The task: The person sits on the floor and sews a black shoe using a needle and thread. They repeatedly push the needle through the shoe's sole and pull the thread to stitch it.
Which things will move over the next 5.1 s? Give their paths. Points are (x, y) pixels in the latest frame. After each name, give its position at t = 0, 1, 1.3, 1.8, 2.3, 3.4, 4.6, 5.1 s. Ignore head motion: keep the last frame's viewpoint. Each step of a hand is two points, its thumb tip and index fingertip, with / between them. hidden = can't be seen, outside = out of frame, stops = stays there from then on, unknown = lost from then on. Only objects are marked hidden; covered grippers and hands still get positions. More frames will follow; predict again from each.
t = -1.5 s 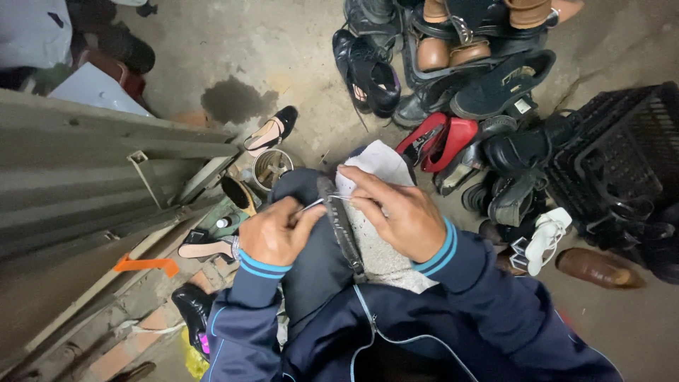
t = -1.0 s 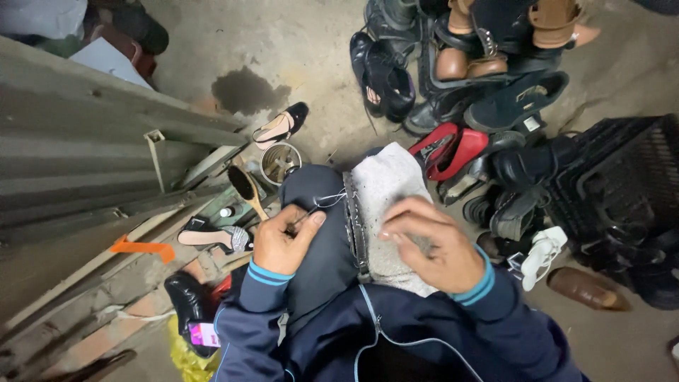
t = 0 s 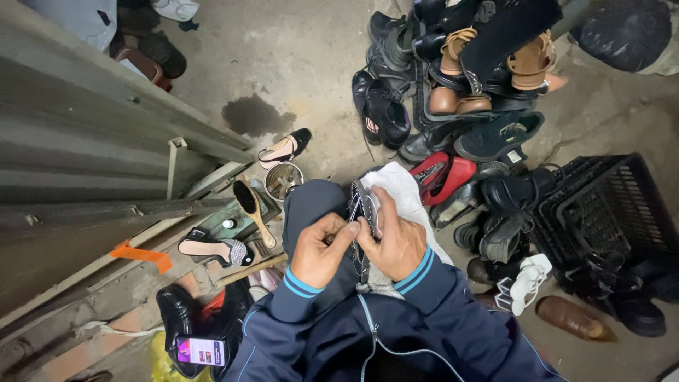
black sandal with white stitching: (363, 228) (363, 228) (367, 231) (361, 232) (361, 232) (358, 232) (389, 223) (391, 223)
sewing awl needle: (349, 219) (350, 228) (351, 227) (334, 213) (288, 237) hidden (394, 200) (398, 197)
white thread: (354, 204) (351, 210) (354, 209) (347, 199) (337, 204) (356, 208) (375, 201) (375, 201)
left hand: (351, 224)/(350, 240) (350, 234)/(340, 262) (349, 237)/(340, 261) (348, 205)/(341, 202) (299, 239)/(303, 243) (341, 217)/(354, 203) (381, 216)/(393, 201) (387, 214)/(398, 200)
right hand: (364, 224)/(376, 188) (361, 221)/(361, 198) (365, 220)/(368, 197) (424, 209)/(428, 219) (374, 214)/(375, 192) (350, 242)/(375, 236) (402, 211)/(418, 223) (400, 211)/(416, 222)

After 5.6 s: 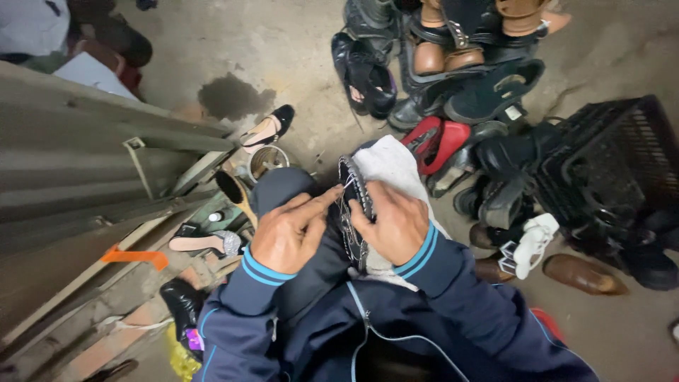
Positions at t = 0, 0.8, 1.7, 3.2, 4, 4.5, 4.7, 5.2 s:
black sandal with white stitching: (355, 212) (349, 211) outside (330, 181) (339, 179) stops
sewing awl needle: (344, 188) (331, 188) (389, 332) hidden (324, 153) (328, 157) (326, 156) (324, 164)
white thread: (349, 178) (349, 178) (349, 178) (349, 178) (349, 178) (342, 152) (341, 151) (337, 157)
left hand: (320, 209)/(338, 192) (308, 208)/(329, 192) (355, 352)/(384, 328) (316, 168)/(322, 159) (318, 159)/(325, 156) (320, 167)/(326, 160) (323, 162)/(327, 156) (327, 165)/(326, 161)
right hand: (350, 205)/(368, 198) (331, 219)/(344, 196) (399, 335)/(417, 311) (329, 185)/(338, 176) (364, 170)/(357, 170) (357, 161)/(349, 155) (349, 157)/(342, 146) (352, 164)/(343, 141)

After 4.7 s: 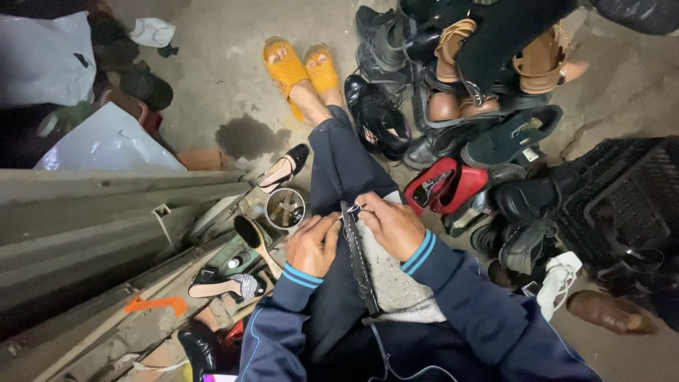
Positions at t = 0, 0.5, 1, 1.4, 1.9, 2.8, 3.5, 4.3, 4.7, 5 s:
sewing awl needle: (342, 216) (339, 222) (312, 235) (313, 235) (327, 235) (357, 236) (325, 217) (328, 235) hidden hidden
white thread: (355, 210) (352, 216) (334, 220) (333, 222) (334, 225) (359, 220) (347, 213) (345, 217) (337, 219) (351, 216)
left hand: (338, 222)/(342, 216) (342, 224)/(341, 218) (303, 239)/(295, 255) (302, 228)/(324, 250) (310, 233)/(332, 259) (356, 240)/(351, 265) (333, 211)/(327, 211) (336, 233)/(340, 231) (301, 245)/(301, 236) (347, 229)/(344, 213)
right hand: (363, 215)/(356, 204) (366, 224)/(357, 200) (373, 225)/(363, 217) (404, 223)/(407, 211) (339, 221)/(336, 216) (365, 219)/(374, 222) (400, 231)/(407, 244) (371, 220)/(369, 202) (419, 205)/(425, 214) (386, 215)/(375, 224)

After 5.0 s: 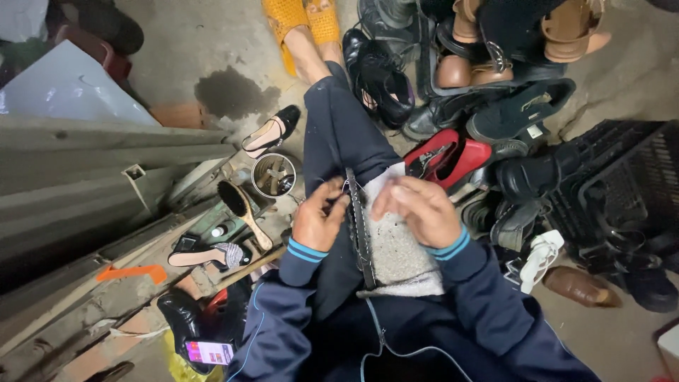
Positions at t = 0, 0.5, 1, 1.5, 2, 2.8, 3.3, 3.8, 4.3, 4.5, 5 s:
black sandal with white stitching: (360, 228) (366, 228) (379, 220) (376, 221) (393, 219) (372, 218) (377, 213) (381, 212) (378, 212) (377, 212) (358, 201)
sewing awl needle: hidden hidden hidden hidden hidden (281, 229) (380, 181) (381, 176) (380, 177) (379, 177) (349, 180)
white thread: (350, 186) (368, 199) (362, 201) (356, 187) stops
left hand: (344, 199)/(342, 182) (357, 194)/(362, 184) (325, 253)/(329, 235) (314, 320)/(309, 326) (326, 309)/(328, 313) (278, 250)/(279, 230) (366, 198)/(378, 180) (365, 196)/(378, 179) (360, 198)/(378, 180) (361, 197)/(383, 177) (322, 192)/(348, 182)
right hand: (393, 186)/(380, 196) (363, 211)/(387, 222) (397, 201)/(411, 206) (392, 206)/(410, 216) (415, 207)/(428, 215) (380, 204)/(388, 199) (388, 191)/(393, 190) (387, 186)/(394, 187) (387, 187)/(393, 185) (383, 191)/(392, 188) (354, 195)/(365, 186)

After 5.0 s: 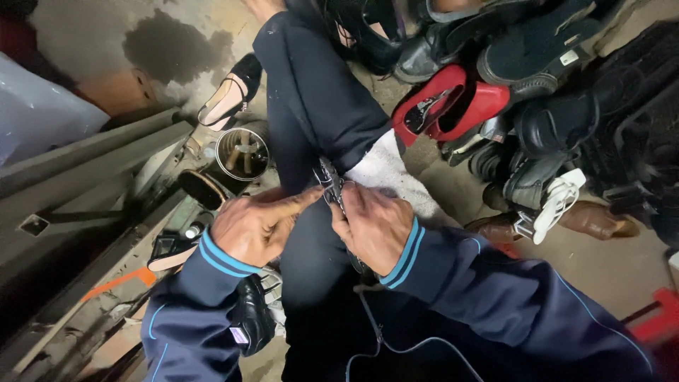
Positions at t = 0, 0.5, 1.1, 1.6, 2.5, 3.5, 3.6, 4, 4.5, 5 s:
black sandal with white stitching: (339, 207) (340, 223) (339, 234) (340, 233) (335, 251) (348, 231) stops
sewing awl needle: (324, 188) (323, 190) (309, 197) (310, 195) (273, 209) (330, 200) (310, 211) (315, 200) (284, 222) (302, 221)
white thread: (321, 176) (322, 180) (323, 186) (324, 183) (293, 199) (325, 195) (327, 189) (334, 188) (318, 214) (335, 216)
left hand: (291, 210)/(322, 192) (301, 203)/(327, 191) (298, 208)/(309, 194) (312, 200)/(310, 199) (243, 214)/(292, 226) (330, 203)/(328, 225) (320, 194)/(314, 218) (326, 188)/(324, 184) (300, 222)/(292, 199) (320, 202)/(331, 191)
right hand: (333, 204)/(347, 187) (323, 214)/(342, 195) (336, 199)/(336, 191) (328, 188)/(326, 182) (372, 254)/(389, 260) (342, 205)/(345, 181) (344, 202)/(345, 177) (342, 203)/(348, 177) (422, 162)/(423, 173) (335, 230)/(348, 190)

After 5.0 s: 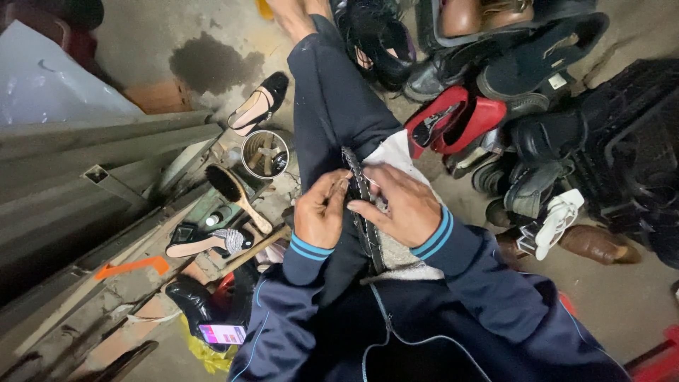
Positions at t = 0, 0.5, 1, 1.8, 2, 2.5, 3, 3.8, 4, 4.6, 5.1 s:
sewing awl needle: (322, 197) (338, 197) (369, 177) (350, 175) (345, 175) (348, 172) (326, 179) (335, 177) (337, 175) (303, 194) (297, 192)
white thread: (358, 175) (364, 179) (378, 168) (378, 168) (376, 170) (372, 174) (369, 178) (364, 172) (366, 172) (342, 179) (320, 183)
left hand: (340, 182)/(350, 172) (342, 200)/(348, 185) (358, 198)/(368, 180) (321, 199)/(348, 177) (314, 194)/(343, 180) (326, 190)/(348, 178) (315, 187)/(328, 179) (331, 183)/(334, 179) (333, 180)/(338, 174) (300, 204)/(282, 219) (272, 193)/(310, 214)
right hand: (352, 206)/(364, 174) (377, 183)/(386, 178) (386, 184)/(389, 178) (364, 195)/(369, 180) (353, 198)/(357, 179) (349, 198)/(360, 175) (405, 163)/(400, 151) (360, 181)/(356, 171) (363, 184)/(352, 158) (342, 186)/(334, 156) (388, 224)/(394, 222)

